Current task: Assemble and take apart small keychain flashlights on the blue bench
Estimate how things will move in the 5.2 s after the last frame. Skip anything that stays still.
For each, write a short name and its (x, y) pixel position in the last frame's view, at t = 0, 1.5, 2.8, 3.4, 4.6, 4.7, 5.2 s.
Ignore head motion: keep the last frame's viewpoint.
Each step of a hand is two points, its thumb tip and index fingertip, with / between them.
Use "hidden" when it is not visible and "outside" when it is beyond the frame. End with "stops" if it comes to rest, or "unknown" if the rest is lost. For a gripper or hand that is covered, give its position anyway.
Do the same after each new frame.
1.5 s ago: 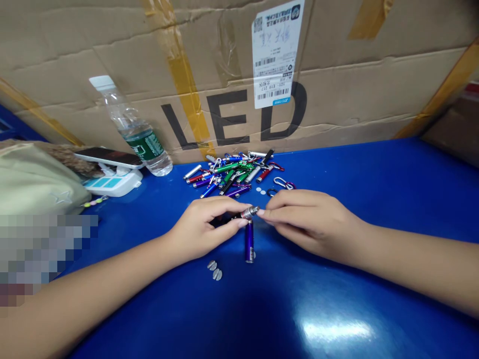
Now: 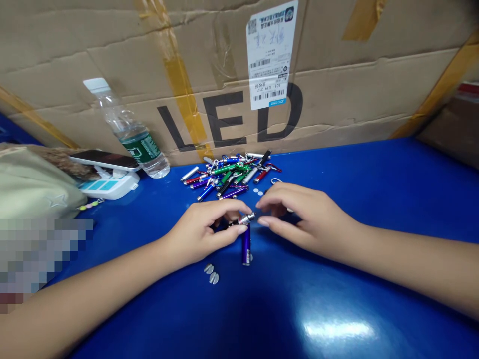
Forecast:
black keychain flashlight: (235, 221) (241, 217) (230, 207) (234, 228) (235, 222) (237, 223) (238, 226)
silver flashlight end cap: (250, 217) (255, 213) (242, 204) (242, 228) (246, 219) stops
black carabiner clip: hidden hidden (272, 196) (258, 225) (261, 206) (260, 207) (255, 213)
left hand: (243, 228)/(251, 215) (244, 220)/(258, 214) (239, 212)/(243, 204) (247, 227)/(249, 229) (244, 227)/(245, 218) (247, 227)/(247, 217) (251, 225)/(259, 202)
right hand: (262, 219)/(256, 213) (264, 216)/(269, 217) (283, 197)/(286, 200) (266, 225)/(261, 226) (262, 216)/(269, 217) (262, 216)/(268, 216) (261, 219)/(261, 212)

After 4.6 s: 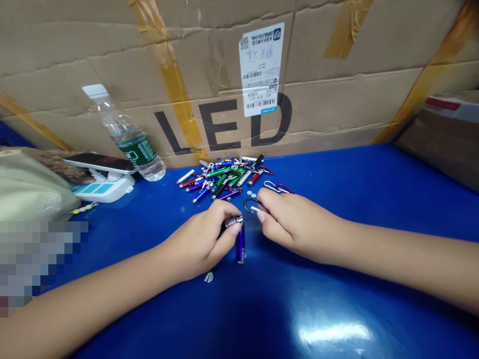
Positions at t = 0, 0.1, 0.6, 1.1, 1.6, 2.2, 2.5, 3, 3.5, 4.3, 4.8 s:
black keychain flashlight: (229, 222) (231, 223) (232, 226) (235, 217) (229, 167) hidden hidden hidden hidden hidden hidden
blue-purple keychain flashlight: (240, 243) (240, 243) (240, 243) (240, 243) (240, 243) (243, 256) (245, 246) (244, 247) (242, 268) (246, 262) (246, 262)
black carabiner clip: (253, 206) (252, 208) (247, 213) (250, 215) hidden hidden hidden hidden hidden hidden hidden
left hand: (238, 226)/(238, 218) (240, 226)/(240, 217) (244, 225)/(251, 204) (242, 219)/(252, 208) (232, 167)/(236, 163) (176, 177)/(179, 175) (188, 181)/(191, 177) (179, 180)/(177, 177) (182, 176)/(183, 175) (223, 210)/(230, 208) (232, 206)/(235, 196)
right hand: (254, 216)/(261, 217) (255, 217)/(261, 217) (254, 219)/(254, 213) (256, 220)/(258, 214) (261, 237)/(257, 235) (256, 250)/(239, 249) (256, 245)/(237, 242) (263, 246)/(243, 248) (261, 265)/(241, 270) (268, 209)/(263, 210) (279, 172)/(272, 181)

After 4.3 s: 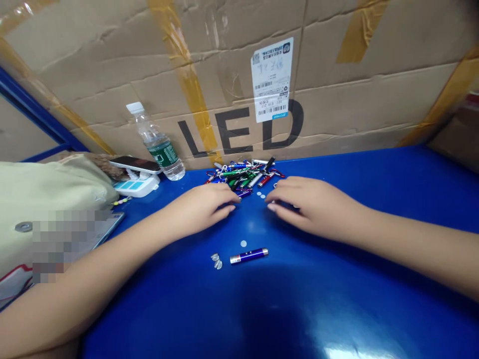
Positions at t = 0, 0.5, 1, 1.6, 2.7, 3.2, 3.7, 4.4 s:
blue-purple keychain flashlight: (249, 256) (249, 256) (249, 256) (246, 238) (248, 213) (204, 190) (234, 214) (240, 211)
purple carabiner clip: (292, 190) (291, 188) hidden hidden (304, 184) (304, 184) (304, 184) hidden
bunch of button batteries: (296, 201) (296, 201) (289, 212) (285, 220) (283, 222) hidden hidden (274, 224)
left hand: (232, 207)/(239, 206) (241, 205)/(245, 196) (249, 215)/(258, 212) (258, 248)/(255, 239) (256, 215)/(255, 218) (222, 180)/(224, 181) (242, 219)/(250, 214) (249, 212)/(252, 206)
right hand: (273, 208)/(269, 209) (285, 174)/(279, 183) (274, 191)/(268, 199) (279, 193)/(273, 196) (280, 212)/(272, 217) (270, 219)/(260, 214) (271, 220)/(264, 221) (281, 214)/(273, 218)

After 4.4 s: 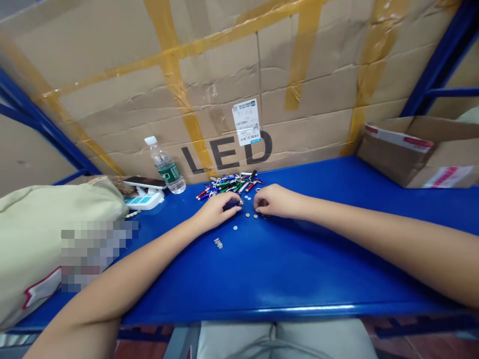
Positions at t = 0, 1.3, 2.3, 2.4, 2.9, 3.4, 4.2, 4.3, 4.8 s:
bunch of button batteries: (259, 215) (261, 225) (261, 225) (261, 225) (261, 225) (261, 225) hidden hidden hidden
right hand: (263, 208)/(258, 211) (243, 200)/(243, 191) (260, 209)/(258, 206) (267, 220)/(264, 216) (259, 209)/(255, 209) (244, 206)/(240, 201) (254, 205)/(251, 205) (250, 202)/(247, 200) (252, 207)/(247, 201)

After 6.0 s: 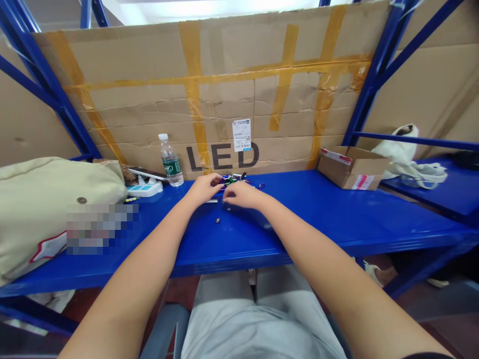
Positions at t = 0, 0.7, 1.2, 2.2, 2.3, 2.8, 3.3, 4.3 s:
blue-purple keychain flashlight: (218, 182) (222, 187) (223, 189) stops
left hand: (223, 186)/(224, 181) (225, 191)/(227, 189) (227, 193)/(228, 190) (231, 195)/(233, 192) stops
right hand: (228, 198)/(225, 200) (245, 193)/(246, 193) (247, 193)/(251, 192) (234, 184)/(236, 189) (233, 185)/(234, 189) (253, 183)/(253, 185) (247, 191)/(244, 187) (234, 188)/(233, 184)

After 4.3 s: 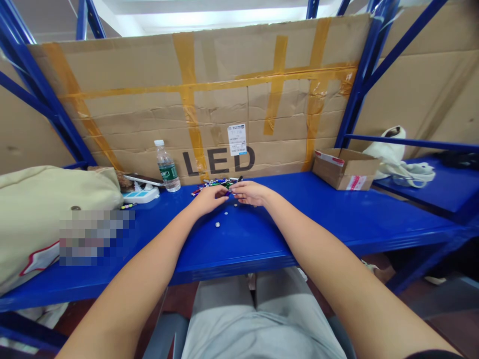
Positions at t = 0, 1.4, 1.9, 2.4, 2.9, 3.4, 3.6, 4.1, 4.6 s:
right hand: (230, 192)/(230, 188) (232, 193)/(234, 199) (232, 194)/(234, 198) (229, 187)/(234, 200) (230, 187)/(233, 195) stops

